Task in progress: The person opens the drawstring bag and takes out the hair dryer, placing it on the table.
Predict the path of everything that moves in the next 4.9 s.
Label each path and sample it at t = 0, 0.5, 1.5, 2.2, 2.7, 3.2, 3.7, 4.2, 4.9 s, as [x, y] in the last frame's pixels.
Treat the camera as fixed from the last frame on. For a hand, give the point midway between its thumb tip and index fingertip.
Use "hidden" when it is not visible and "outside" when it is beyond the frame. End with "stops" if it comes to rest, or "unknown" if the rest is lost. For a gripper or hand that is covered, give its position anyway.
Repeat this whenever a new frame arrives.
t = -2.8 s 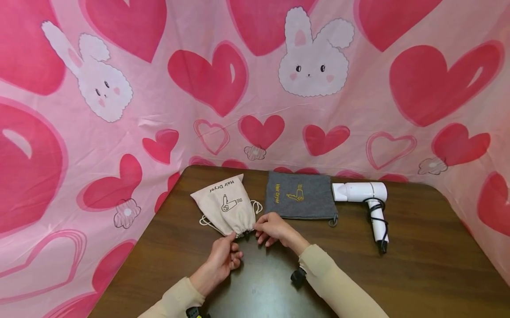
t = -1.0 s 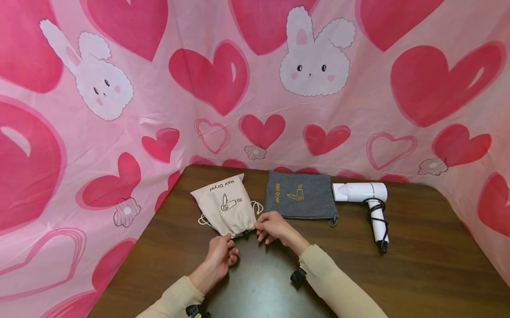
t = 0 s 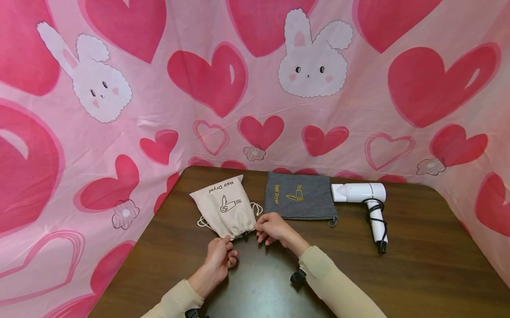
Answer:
left hand: [227, 240] [226, 241] [224, 243] [221, 244] [221, 243] [220, 243] [218, 244] stops

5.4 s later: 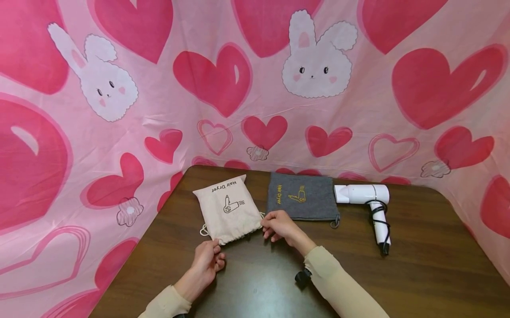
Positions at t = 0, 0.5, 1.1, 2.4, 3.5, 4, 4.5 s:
left hand: [215, 244] [214, 244] [220, 246] [213, 245] [226, 242] [226, 238] [222, 240]

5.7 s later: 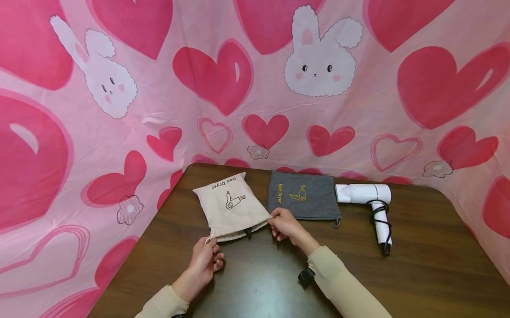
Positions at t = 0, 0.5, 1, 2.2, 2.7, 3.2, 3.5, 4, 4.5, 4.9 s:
left hand: [213, 242] [214, 242] [221, 237] [215, 246] [218, 236] [210, 187] [208, 173] [213, 183] stops
right hand: [269, 223] [270, 222] [268, 220] [272, 219] [273, 219] [266, 234] [258, 239] [253, 240] stops

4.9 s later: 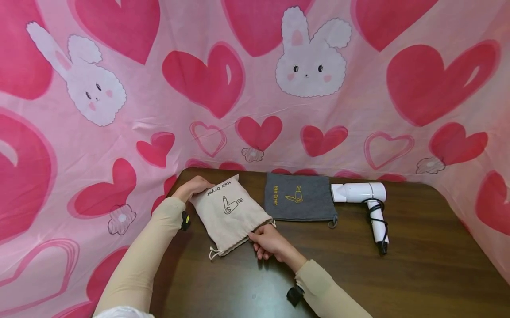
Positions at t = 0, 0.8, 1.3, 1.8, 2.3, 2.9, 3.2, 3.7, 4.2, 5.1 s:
right hand: [250, 242] [251, 243] [253, 245] [253, 243] [255, 242] [258, 244] [260, 246] [261, 247] [256, 240] [250, 234]

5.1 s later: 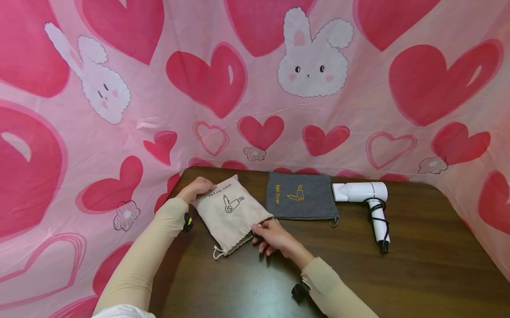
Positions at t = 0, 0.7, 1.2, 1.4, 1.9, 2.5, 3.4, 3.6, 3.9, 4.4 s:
right hand: [252, 232] [252, 233] [253, 235] [255, 235] [256, 236] [259, 237] stops

